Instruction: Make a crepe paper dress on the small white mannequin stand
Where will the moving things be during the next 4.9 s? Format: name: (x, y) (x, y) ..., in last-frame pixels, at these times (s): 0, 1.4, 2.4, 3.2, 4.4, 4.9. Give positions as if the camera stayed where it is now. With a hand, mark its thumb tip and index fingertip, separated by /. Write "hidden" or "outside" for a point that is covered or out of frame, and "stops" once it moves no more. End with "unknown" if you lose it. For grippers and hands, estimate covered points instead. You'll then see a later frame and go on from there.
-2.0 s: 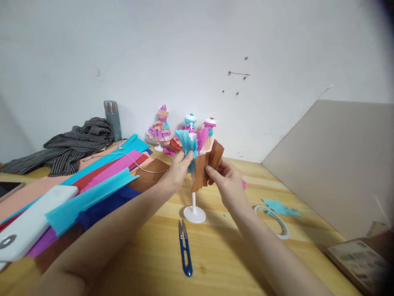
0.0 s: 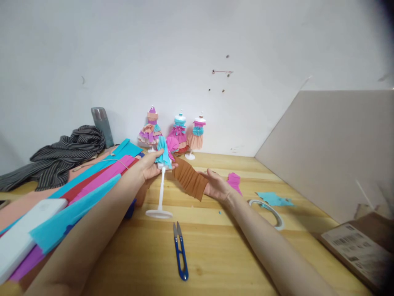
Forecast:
small white mannequin stand with blue and pink paper bodice: (164, 166) (169, 167) (177, 166) (180, 171) (183, 172) (183, 173)
pleated brown crepe paper piece: (190, 179) (190, 176) (193, 169) (193, 166) (196, 168) (197, 167)
left hand: (164, 151)/(170, 152) (170, 152)/(177, 153) (176, 150)/(181, 147) (178, 153)/(181, 151) (176, 154)/(180, 156) unknown
right hand: (205, 170)/(194, 174) (187, 176)/(183, 167) (187, 169)/(191, 174) (189, 170)/(192, 173) (187, 171)/(193, 177) (187, 169)/(191, 173)

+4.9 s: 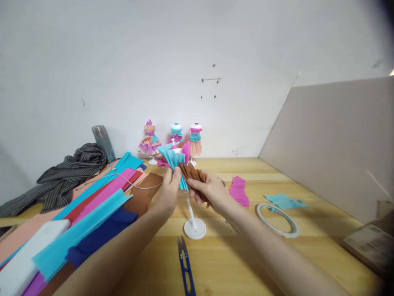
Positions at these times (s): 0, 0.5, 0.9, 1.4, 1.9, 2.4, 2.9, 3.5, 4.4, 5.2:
small white mannequin stand with blue and pink paper bodice: (182, 184) (181, 186) (181, 186) (182, 187) (187, 197) (187, 197) (188, 204) (187, 208) (186, 206) (187, 212)
pleated brown crepe paper piece: (195, 176) (193, 174) (192, 174) (191, 175) (192, 181) (190, 177) (191, 185) (191, 188) (188, 182) (192, 192)
right hand: (185, 180)/(190, 183) (187, 176)/(190, 181) (189, 175)/(192, 183) (188, 176)/(192, 184) (189, 172)/(192, 184) (189, 175)/(191, 183) (189, 177)/(193, 191) (193, 179)/(184, 184) (181, 190)/(182, 192) (182, 196)/(182, 193)

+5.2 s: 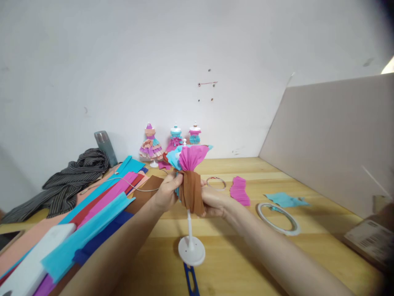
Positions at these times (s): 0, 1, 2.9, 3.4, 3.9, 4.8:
small white mannequin stand with blue and pink paper bodice: (188, 212) (184, 192) (192, 197) (192, 203) (191, 183) (203, 179)
pleated brown crepe paper piece: (192, 192) (189, 179) (197, 189) (194, 189) (194, 199) (191, 183)
left hand: (184, 172)/(196, 173) (184, 166)/(188, 162) (189, 174)/(191, 172) (185, 177)/(189, 175) (190, 181)/(193, 172) (182, 171)/(194, 168)
right hand: (183, 197)/(183, 194) (193, 171)/(186, 170) (188, 171)/(184, 179) (189, 173)/(187, 184) (197, 185)/(193, 193) (210, 159)/(199, 165)

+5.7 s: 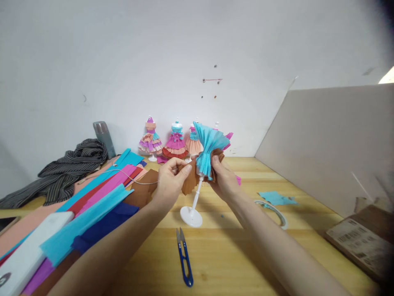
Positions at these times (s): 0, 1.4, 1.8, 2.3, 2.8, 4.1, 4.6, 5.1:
small white mannequin stand with blue and pink paper bodice: (203, 174) hidden (195, 167) (194, 168) (193, 175) (196, 176) (194, 177) (192, 180)
pleated brown crepe paper piece: (190, 179) (203, 173) (196, 181) (197, 187) (197, 191) (202, 201) (202, 203) (199, 207)
left hand: (193, 166)/(187, 167) (198, 174)/(203, 176) (197, 173)/(186, 168) (207, 175)/(203, 172) (207, 182)/(205, 183) (208, 191)/(210, 182) (209, 190)/(210, 184) (205, 194)/(207, 190)

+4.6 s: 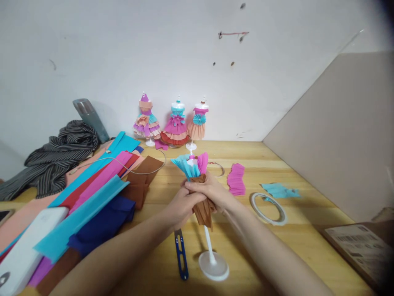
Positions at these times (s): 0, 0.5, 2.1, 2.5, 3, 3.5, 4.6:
small white mannequin stand with blue and pink paper bodice: (195, 177) (192, 176) (221, 224) (225, 234) (215, 225) (208, 226) (198, 214)
pleated brown crepe paper piece: (203, 208) (198, 209) (206, 217) (206, 219) (210, 205) (202, 206) (194, 203)
left hand: (211, 194)/(213, 184) (205, 195)/(208, 189) (191, 194)/(201, 183) (190, 189)/(192, 182) (183, 189)/(186, 181) (193, 185)/(197, 190) (191, 187)/(190, 190)

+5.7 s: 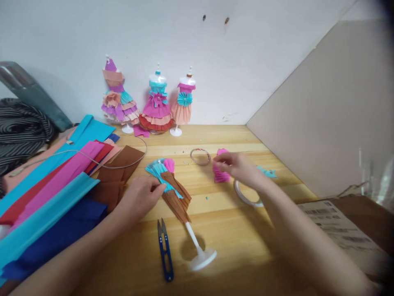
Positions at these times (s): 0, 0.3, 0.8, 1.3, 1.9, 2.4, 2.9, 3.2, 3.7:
pleated pink crepe paper strip: (220, 168) (221, 164) (212, 172) (188, 232) (197, 239) (200, 221) (201, 211) (199, 189) (188, 177)
left hand: (164, 184)/(154, 199) (184, 213)/(183, 227) (191, 226)/(200, 219) (193, 233)/(195, 233) (202, 264)/(195, 258) (202, 253)/(200, 247) (197, 240)/(187, 235) (176, 203)/(168, 204) (158, 173)/(154, 174)
right hand: (215, 164)/(212, 166) (220, 173)/(222, 169) (214, 171)/(218, 176) (204, 177)/(192, 193) (208, 183)/(211, 185) (213, 176)/(217, 169) (220, 175)/(223, 172) (227, 171)/(232, 171) (225, 171)/(231, 170)

